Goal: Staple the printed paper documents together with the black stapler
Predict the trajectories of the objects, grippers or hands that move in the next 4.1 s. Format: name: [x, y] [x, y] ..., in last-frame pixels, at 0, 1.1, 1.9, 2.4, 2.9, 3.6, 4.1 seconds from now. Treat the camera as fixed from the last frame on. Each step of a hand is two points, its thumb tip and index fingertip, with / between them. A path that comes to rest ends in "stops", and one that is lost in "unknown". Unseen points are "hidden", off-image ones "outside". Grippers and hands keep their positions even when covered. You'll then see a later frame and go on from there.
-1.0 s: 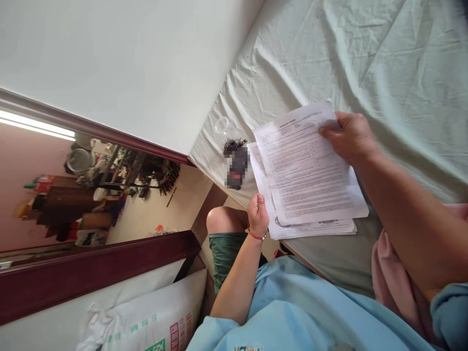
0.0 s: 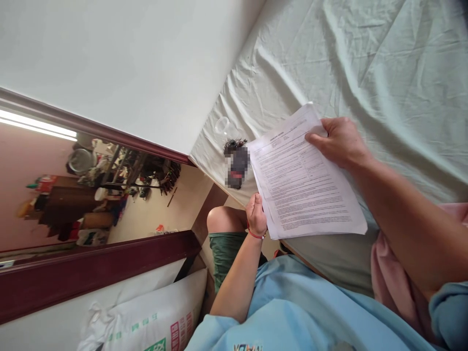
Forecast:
stack of printed paper documents: [303, 178] [300, 182] [303, 186] [313, 203] [315, 211] [312, 216] [314, 217]
left hand: [258, 193]/[264, 206] [263, 194]/[267, 204] [264, 194]/[266, 205] [273, 205]/[271, 217] [274, 207]/[274, 218] [274, 181]/[275, 190] [277, 180]/[278, 188]
right hand: [308, 137]/[310, 137] [309, 144]/[309, 146] [313, 133]/[307, 126] [304, 135]/[297, 138] [300, 149]/[296, 156] [287, 159]/[284, 165] [287, 157]/[284, 163]

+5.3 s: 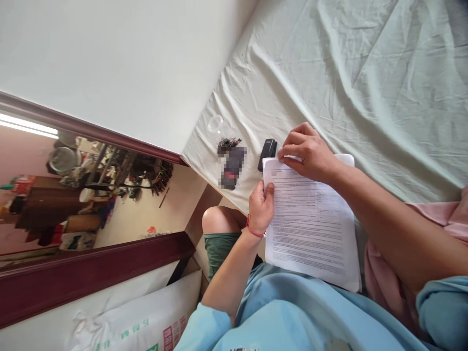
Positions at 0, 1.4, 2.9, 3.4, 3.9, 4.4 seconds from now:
right hand: [280, 157]/[279, 163] [282, 157]/[283, 162] [278, 160]/[270, 157] stops

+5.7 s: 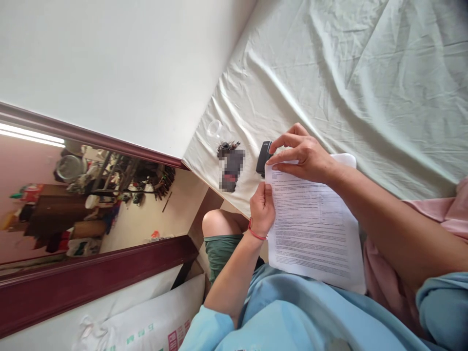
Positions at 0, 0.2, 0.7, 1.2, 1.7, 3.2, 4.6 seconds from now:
right hand: [272, 166]/[268, 168] [272, 166]/[267, 168] [270, 164]/[267, 170] [270, 166]/[269, 171] [277, 162]/[276, 166] [277, 159]/[279, 167] [272, 162]/[271, 167]

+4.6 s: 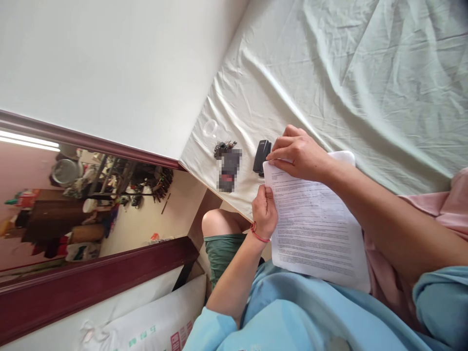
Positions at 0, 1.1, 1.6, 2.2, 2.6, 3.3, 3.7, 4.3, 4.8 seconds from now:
right hand: [269, 161]/[268, 166] [273, 162]/[277, 165] [273, 161]/[271, 164] [284, 161]/[267, 168] [284, 161]/[270, 168] [276, 163]/[275, 166] [274, 160]/[275, 166] [272, 160]/[272, 164] [270, 166]/[272, 172]

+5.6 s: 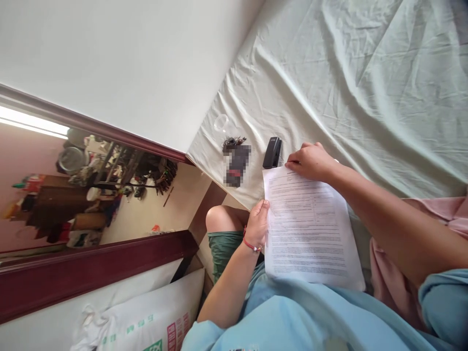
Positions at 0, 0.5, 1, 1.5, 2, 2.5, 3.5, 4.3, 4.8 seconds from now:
stack of printed paper documents: [309, 224] [301, 223] [296, 219] [296, 216] [296, 217] [297, 217] [302, 200] [304, 196] [303, 191]
left hand: [271, 199]/[272, 208] [269, 194]/[270, 205] [266, 190]/[263, 203] [256, 185]/[258, 182] [262, 178]/[272, 160] [265, 178]/[271, 160] [269, 202]/[267, 214] [268, 200]/[265, 212] [268, 200]/[270, 208]
right hand: [288, 163]/[292, 171] [290, 163]/[292, 169] [293, 163]/[293, 168] [294, 162]/[294, 168] [293, 162]/[294, 168] [295, 162]/[295, 168] [298, 143]/[297, 151] [306, 138]/[305, 145] [307, 137]/[305, 141]

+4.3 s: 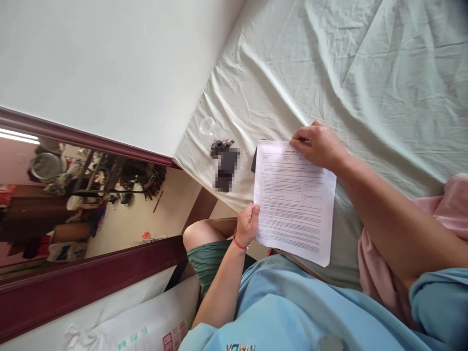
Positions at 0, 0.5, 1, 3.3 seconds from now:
stack of printed paper documents: [294, 200] [293, 195] [294, 185] [286, 177]
right hand: [293, 142]/[293, 148] [295, 140]/[293, 144] [305, 130]/[301, 133] [313, 128]/[315, 118]

